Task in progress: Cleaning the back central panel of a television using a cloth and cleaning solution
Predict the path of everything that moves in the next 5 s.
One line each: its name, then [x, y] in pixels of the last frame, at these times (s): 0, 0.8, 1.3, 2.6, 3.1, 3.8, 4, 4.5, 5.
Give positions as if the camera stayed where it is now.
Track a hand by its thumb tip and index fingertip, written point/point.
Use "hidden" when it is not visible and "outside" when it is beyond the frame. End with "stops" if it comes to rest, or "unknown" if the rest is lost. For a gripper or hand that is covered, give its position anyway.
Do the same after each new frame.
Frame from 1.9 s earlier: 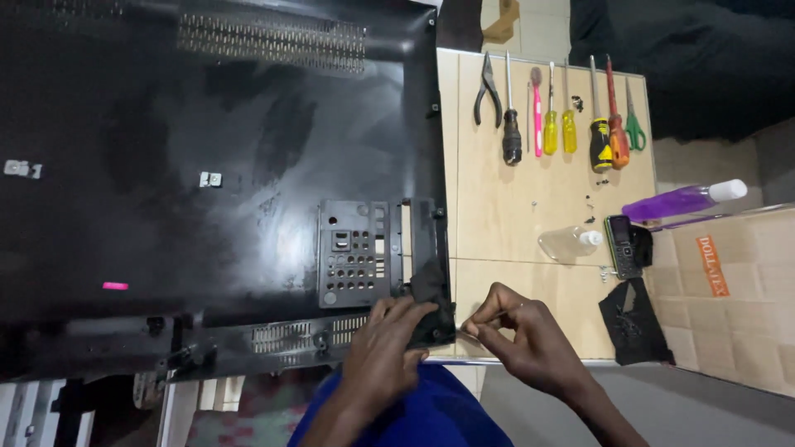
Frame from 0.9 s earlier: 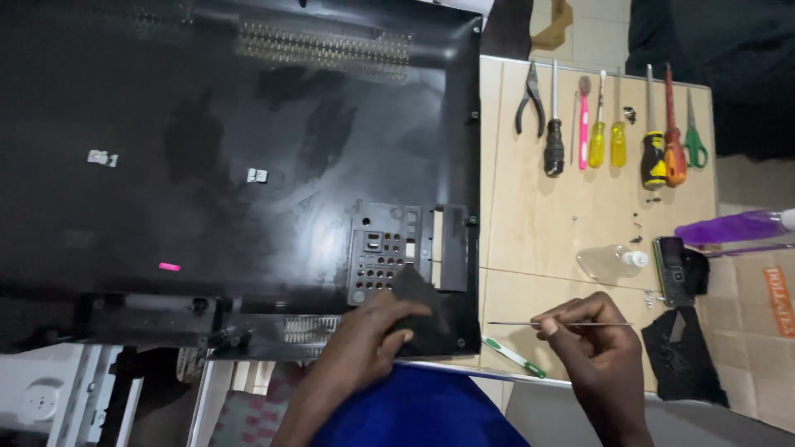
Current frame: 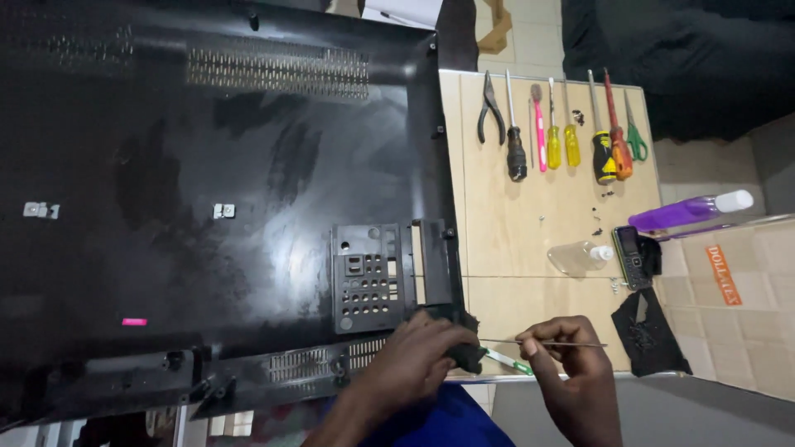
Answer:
black cleaning cloth: [462, 340] [447, 339] [448, 331] stops
thin metal rod: [543, 343] [510, 336] [504, 333] [499, 353] [502, 338] [511, 337] stops
left hand: [441, 360]/[472, 338] [444, 336]/[440, 331] [446, 319]/[439, 318] [425, 381]/[445, 338] [434, 380]/[448, 340] stops
right hand: [528, 347]/[540, 341] [502, 347]/[505, 343] [499, 344]/[498, 337] [483, 356]/[485, 357] [484, 354]/[493, 354] [492, 350]/[498, 352] [495, 349]/[505, 352] [493, 344]/[501, 345] [494, 348]/[506, 354]

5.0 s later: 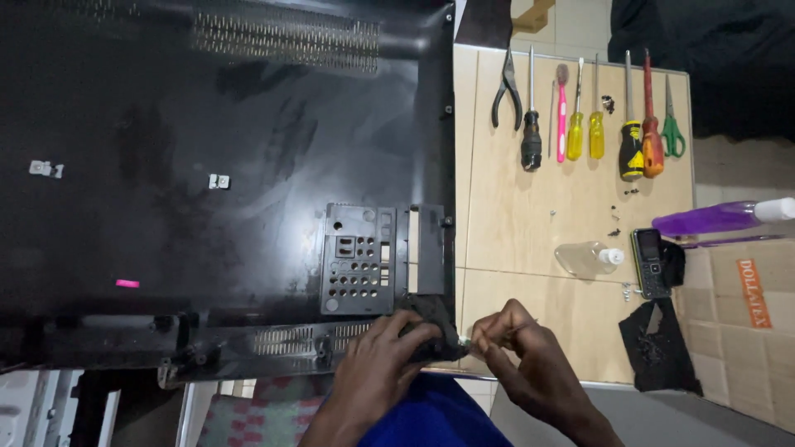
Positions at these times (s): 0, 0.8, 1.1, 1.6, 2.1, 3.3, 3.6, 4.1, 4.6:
black cleaning cloth: [432, 320] [429, 318] [428, 321] [425, 316] [424, 323] [260, 280] [219, 268] [194, 308] [226, 297]
thin metal rod: [494, 339] [473, 368] [467, 370] [462, 356] [513, 353] [498, 337] [486, 348] [446, 292] [466, 292]
left hand: [417, 371]/[436, 337] [409, 372]/[434, 329] [418, 369]/[435, 329] [416, 367]/[431, 329] [423, 375]/[431, 327] [230, 269]/[256, 256] [179, 261]/[212, 244] [175, 332]/[166, 304] [194, 288]/[192, 273]
right hand: [477, 347]/[489, 354] [463, 365]/[463, 367] [464, 366]/[464, 368] [464, 354]/[465, 356] [531, 358]/[537, 359] [507, 350]/[502, 339] [494, 352]/[488, 352] [457, 300]/[460, 307] [461, 292]/[472, 301]

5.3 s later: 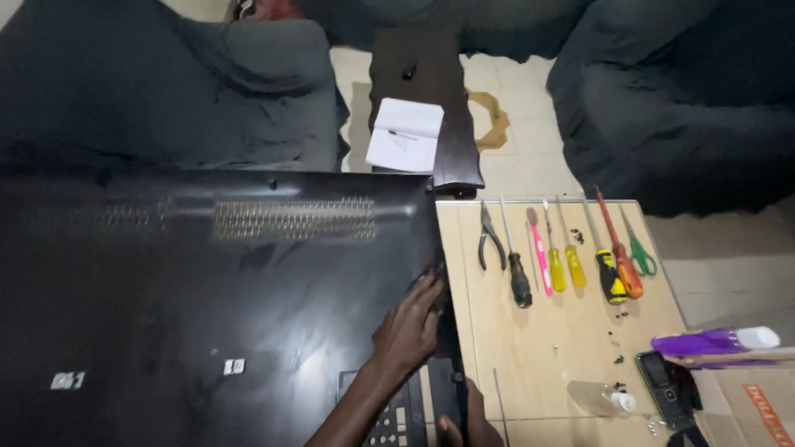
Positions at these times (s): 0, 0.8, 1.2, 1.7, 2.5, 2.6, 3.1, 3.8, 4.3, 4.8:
black cleaning cloth: [429, 298] [443, 271] [453, 268] [449, 269] [445, 262] [448, 259] [434, 303] [463, 362] [446, 352] [447, 359]
left hand: [437, 310]/[439, 280] [444, 251]/[437, 246] [447, 263]/[448, 257] [451, 262]/[448, 254] [448, 269]/[442, 250] [445, 267]/[446, 251] [440, 318]/[446, 310] [464, 363]/[469, 348] [451, 379]/[460, 355] [471, 361]/[467, 354]
right hand: [446, 416]/[458, 374] [460, 399]/[467, 362] [463, 404]/[470, 364] [463, 406]/[467, 367] [462, 407]/[473, 366] [462, 406]/[471, 366] [465, 405]/[473, 363] [462, 401]/[468, 359] [459, 404]/[468, 359] [467, 408]/[471, 360]

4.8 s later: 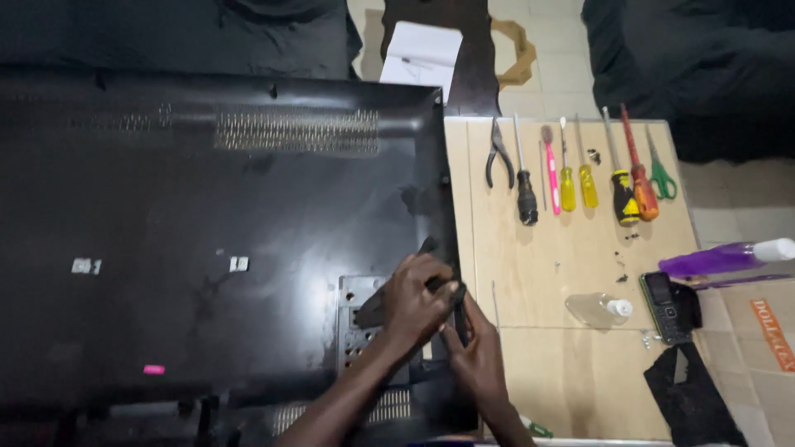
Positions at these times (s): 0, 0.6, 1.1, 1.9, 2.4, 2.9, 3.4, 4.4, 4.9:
black cleaning cloth: [429, 283] [426, 301] [432, 280] [436, 289] [413, 272] [412, 277] [370, 214] [370, 144] [312, 152]
left hand: [452, 286]/[449, 280] [454, 286]/[446, 280] [441, 285]/[435, 269] [440, 305]/[436, 264] [417, 287]/[420, 255] [417, 285]/[413, 275] [383, 233]/[386, 218] [247, 290]/[218, 247] [230, 288]/[206, 248]
right hand: [444, 330]/[453, 287] [438, 327]/[444, 294] [440, 328]/[452, 291] [452, 320]/[447, 292] [454, 318]/[453, 287] [455, 327]/[453, 294] [458, 329]/[459, 298] [344, 147]/[372, 136] [294, 159]/[302, 146]

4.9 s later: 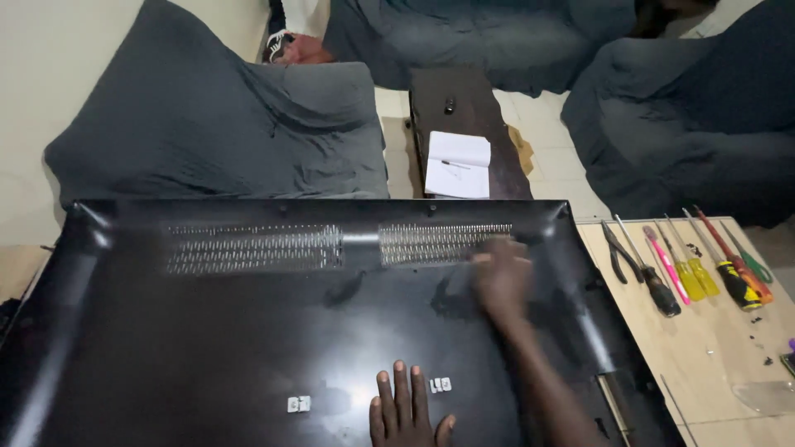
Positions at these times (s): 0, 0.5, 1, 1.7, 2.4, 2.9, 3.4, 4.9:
black cleaning cloth: [499, 252] [510, 255] [530, 202] [567, 199] [569, 206] [502, 253] [471, 283] [297, 311]
left hand: [452, 410]/[417, 368] [350, 359]/[326, 326] [389, 241]/[368, 179] [386, 232]/[359, 181] [385, 236]/[360, 189] [384, 242]/[364, 194] [386, 230]/[372, 182] outside
right hand: [479, 261]/[485, 247] [510, 273]/[506, 251] [530, 202]/[543, 187] [559, 193]/[556, 184] [571, 190]/[572, 188] [510, 244]/[488, 244] [475, 291]/[472, 300] [312, 299]/[294, 312]

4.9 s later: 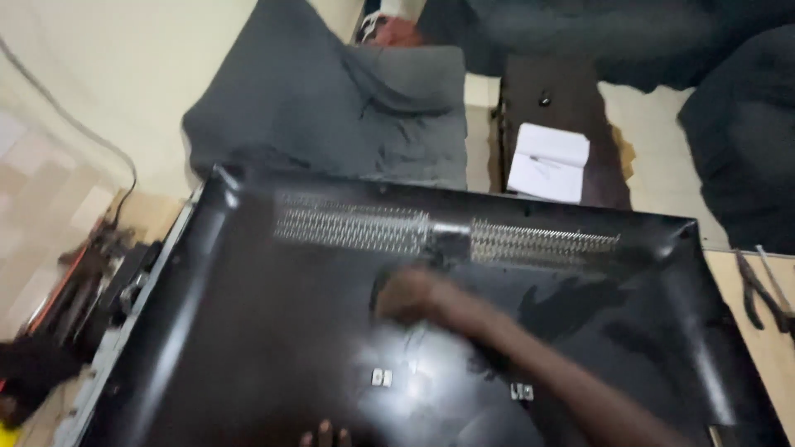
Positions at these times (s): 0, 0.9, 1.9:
black cleaning cloth: [388, 291] [371, 309] [421, 304]
right hand: [405, 282]/[383, 290] [386, 320]/[368, 289] [403, 335]/[401, 287]

